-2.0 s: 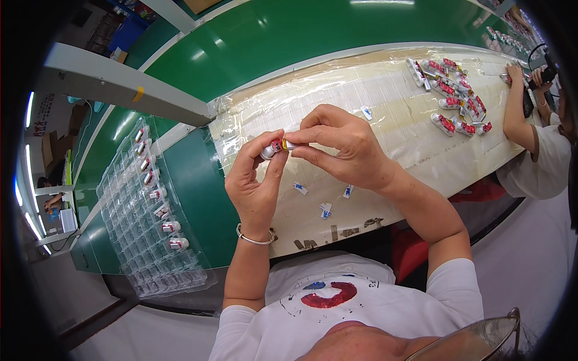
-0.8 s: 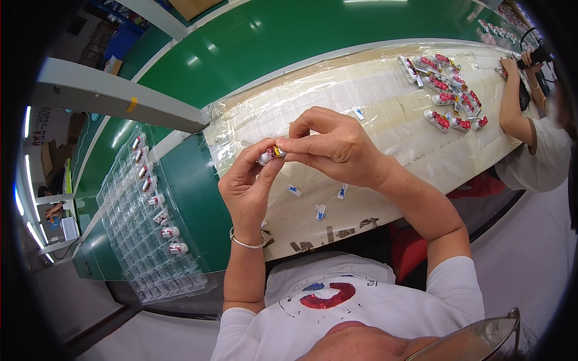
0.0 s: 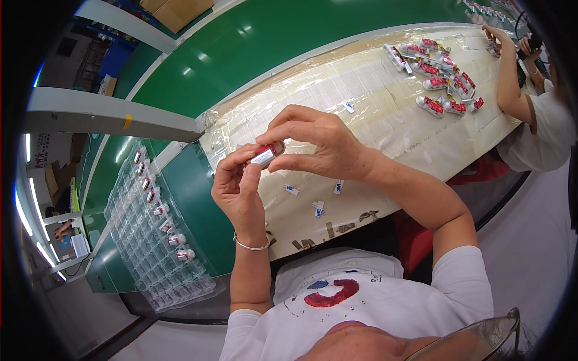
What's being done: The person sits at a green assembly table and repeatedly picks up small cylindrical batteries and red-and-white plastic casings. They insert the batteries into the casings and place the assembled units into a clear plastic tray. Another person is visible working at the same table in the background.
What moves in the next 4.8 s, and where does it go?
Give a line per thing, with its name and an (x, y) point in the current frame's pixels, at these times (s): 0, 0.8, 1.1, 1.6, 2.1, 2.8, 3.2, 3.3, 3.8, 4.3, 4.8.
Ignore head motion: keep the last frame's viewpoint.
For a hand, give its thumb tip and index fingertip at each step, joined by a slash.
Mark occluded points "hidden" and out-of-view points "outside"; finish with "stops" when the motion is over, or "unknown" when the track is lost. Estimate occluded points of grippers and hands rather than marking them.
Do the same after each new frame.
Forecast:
red-and-white casing with battery: (266, 155) (263, 156) (262, 153) (261, 156) (260, 156) (260, 152) (261, 153) (261, 153) (258, 151) (262, 153) (258, 145)
left hand: (250, 165)/(247, 152) (253, 166)/(248, 149) (248, 162)/(245, 148) (253, 166)/(248, 152) (256, 166)/(249, 148) (248, 163)/(246, 142) (248, 164)/(243, 141) (252, 163)/(244, 140) (262, 160)/(243, 134) (275, 158)/(255, 134) (268, 151)/(255, 132)
right hand: (273, 168)/(261, 143) (272, 166)/(263, 147) (268, 164)/(259, 145) (270, 165)/(262, 146) (268, 161)/(267, 147) (270, 163)/(260, 143) (271, 163)/(260, 140) (270, 162)/(261, 142) (277, 155)/(269, 141) (277, 153)/(273, 142) (271, 146)/(269, 135)

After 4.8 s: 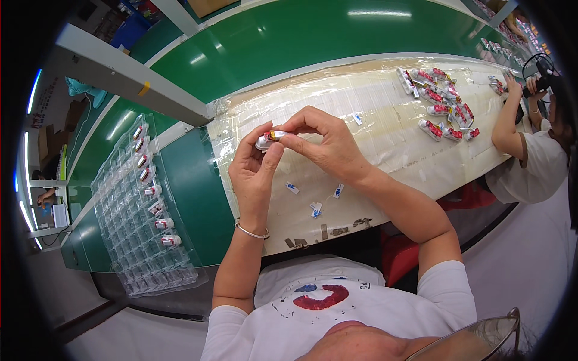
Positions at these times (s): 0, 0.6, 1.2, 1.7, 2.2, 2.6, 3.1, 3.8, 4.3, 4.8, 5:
red-and-white casing with battery: (270, 139) (275, 142) (279, 143) (270, 146) (274, 137) (273, 141) (277, 144) (169, 258) (176, 255) stops
left hand: (278, 146)/(268, 126) (254, 146)/(258, 132) (271, 152)/(269, 137) (262, 151)/(259, 141) (255, 143)/(255, 130) (258, 144)/(254, 133) (282, 152)/(277, 136) (172, 259)/(168, 251) (178, 259)/(172, 249) (172, 255)/(168, 246) (169, 259)/(164, 248)
right hand: (284, 142)/(283, 132) (280, 153)/(277, 132) (284, 150)/(282, 137) (277, 154)/(275, 141) (272, 152)/(272, 138) (272, 146)/(270, 137) (286, 133)/(279, 123) (320, 104)/(311, 94) (328, 95)/(318, 89) (335, 90)/(326, 84) (381, 66)/(374, 56)

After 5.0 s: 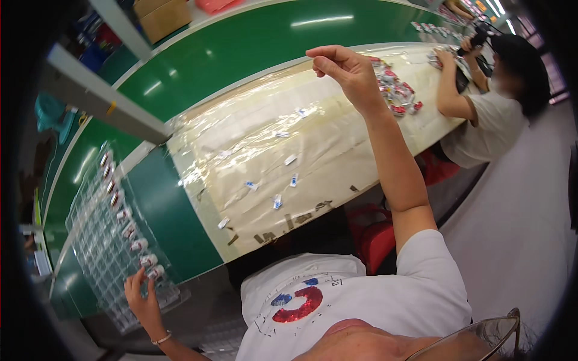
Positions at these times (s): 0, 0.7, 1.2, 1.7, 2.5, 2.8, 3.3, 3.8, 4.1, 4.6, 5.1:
red-and-white casing with battery: hidden hidden hidden hidden hidden hidden (295, 141) (290, 135) (254, 157) (238, 165) (242, 169)
pile of red-and-white casings: (395, 88) (377, 87) (360, 86) (319, 74) (306, 79) (254, 129) (238, 138) (224, 139) (215, 143) stops
left hand: (149, 281)/(142, 269) (223, 212)/(224, 205) (309, 162)/(299, 119) (274, 154)/(254, 111) (369, 184)/(387, 157) (344, 183)/(355, 158) (271, 186)/(268, 156) (259, 160)/(244, 126) (243, 145)/(247, 128) (230, 150)/(235, 143) (231, 152)/(238, 151)
right hand: (318, 61)/(311, 54) (391, 107)/(399, 96) (358, 111)/(367, 92) (326, 74)/(325, 60) (322, 80)/(315, 67) (271, 112)/(262, 102) (313, 106)/(300, 97) (300, 132)/(290, 122) (255, 147)/(239, 134) (239, 145)/(224, 135) (249, 152)/(242, 147)

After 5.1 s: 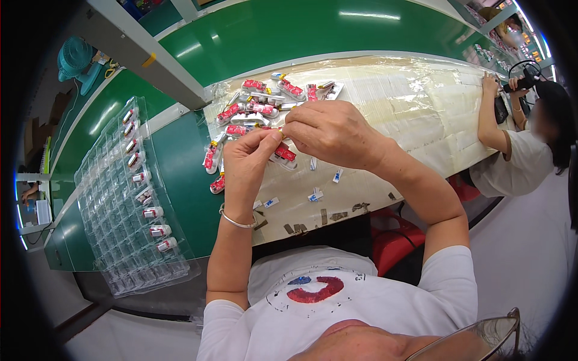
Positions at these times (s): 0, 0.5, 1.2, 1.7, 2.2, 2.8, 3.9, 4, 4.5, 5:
red-and-white casing with battery: (284, 153) (280, 163) (269, 205) (276, 205) (265, 202) (264, 201) (261, 208) (262, 208) (262, 217) (260, 210)
red-and-white casing with battery: (128, 115) (128, 115) (128, 115) (128, 115) (128, 115) (128, 115) (128, 115) (128, 115) (122, 121) (152, 144)
left hand: (275, 133)/(282, 133) (272, 142)/(277, 142) (252, 192)/(264, 184) (262, 202)/(262, 190) (249, 203)/(249, 193) (248, 203)/(248, 195) (117, 130)/(115, 125) (120, 126)/(118, 121) (124, 126)/(118, 122) (157, 149)/(147, 136)
right hand: (295, 137)/(291, 131) (290, 144)/(292, 140) (308, 174)/(298, 173) (285, 200)/(276, 188) (275, 211)/(266, 195) (273, 203)/(264, 193) (277, 204)/(268, 192) (277, 204)/(269, 192) (278, 209)/(270, 200) (275, 205)/(267, 195)

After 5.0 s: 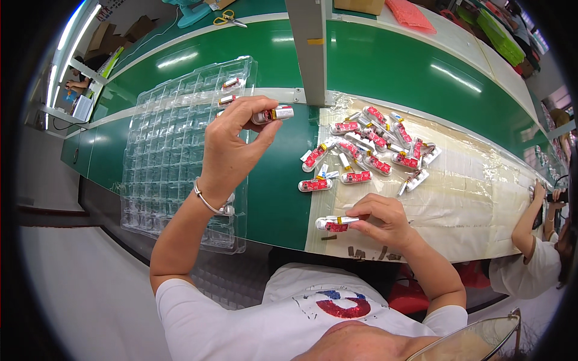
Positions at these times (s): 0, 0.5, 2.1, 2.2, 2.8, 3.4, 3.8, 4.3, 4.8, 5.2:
red-and-white casing with battery: (335, 223) (333, 226) (331, 227) (331, 228) (330, 228) (340, 212) (346, 206) (350, 205) (345, 200) (346, 200)
red-and-white casing with battery: (273, 115) (282, 132) (290, 141) (291, 141) (285, 132) (280, 128) stops
left hand: (277, 123)/(274, 105) (291, 142)/(288, 120) (298, 150)/(295, 129) (299, 150)/(297, 129) (291, 142)/(288, 124) (274, 142)/(272, 112) (344, 214)/(343, 193) (343, 212)/(347, 193) (337, 208)/(339, 186) (338, 209)/(340, 185)
right hand: (352, 225)/(350, 214) (350, 226)/(348, 216) (348, 229)/(347, 220) (348, 229)/(346, 220) (346, 230)/(347, 220) (357, 215)/(357, 203) (362, 214)/(366, 199) (361, 219)/(369, 204) (358, 214)/(365, 197) (355, 219)/(363, 203)

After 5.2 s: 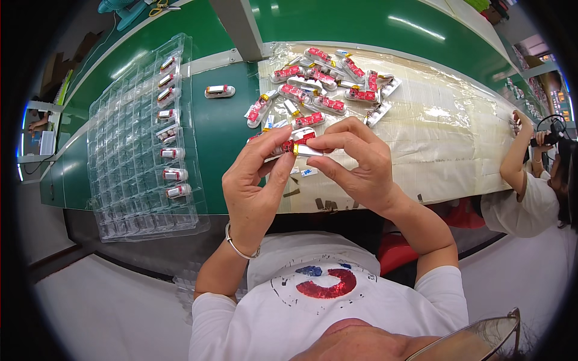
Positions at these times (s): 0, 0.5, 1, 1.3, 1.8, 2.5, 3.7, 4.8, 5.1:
red-and-white casing with battery: (294, 144) (294, 149) (293, 150) (294, 148) (298, 148) (305, 154) (316, 137) (331, 143) (335, 148)
left hand: (289, 157)/(285, 129) (293, 161)/(292, 136) (292, 160)/(290, 137) (294, 160)/(288, 132) (295, 160)/(292, 135) (303, 166)/(303, 140) (294, 144)/(294, 125) (310, 147)/(311, 130) (323, 157)/(325, 137)
right hand: (311, 164)/(315, 143) (315, 162)/(317, 144) (311, 162)/(314, 143) (311, 162)/(314, 142) (314, 164)/(316, 146) (322, 166)/(320, 146) (316, 150)/(321, 119) (332, 163)/(337, 134) (339, 163)/(343, 136)

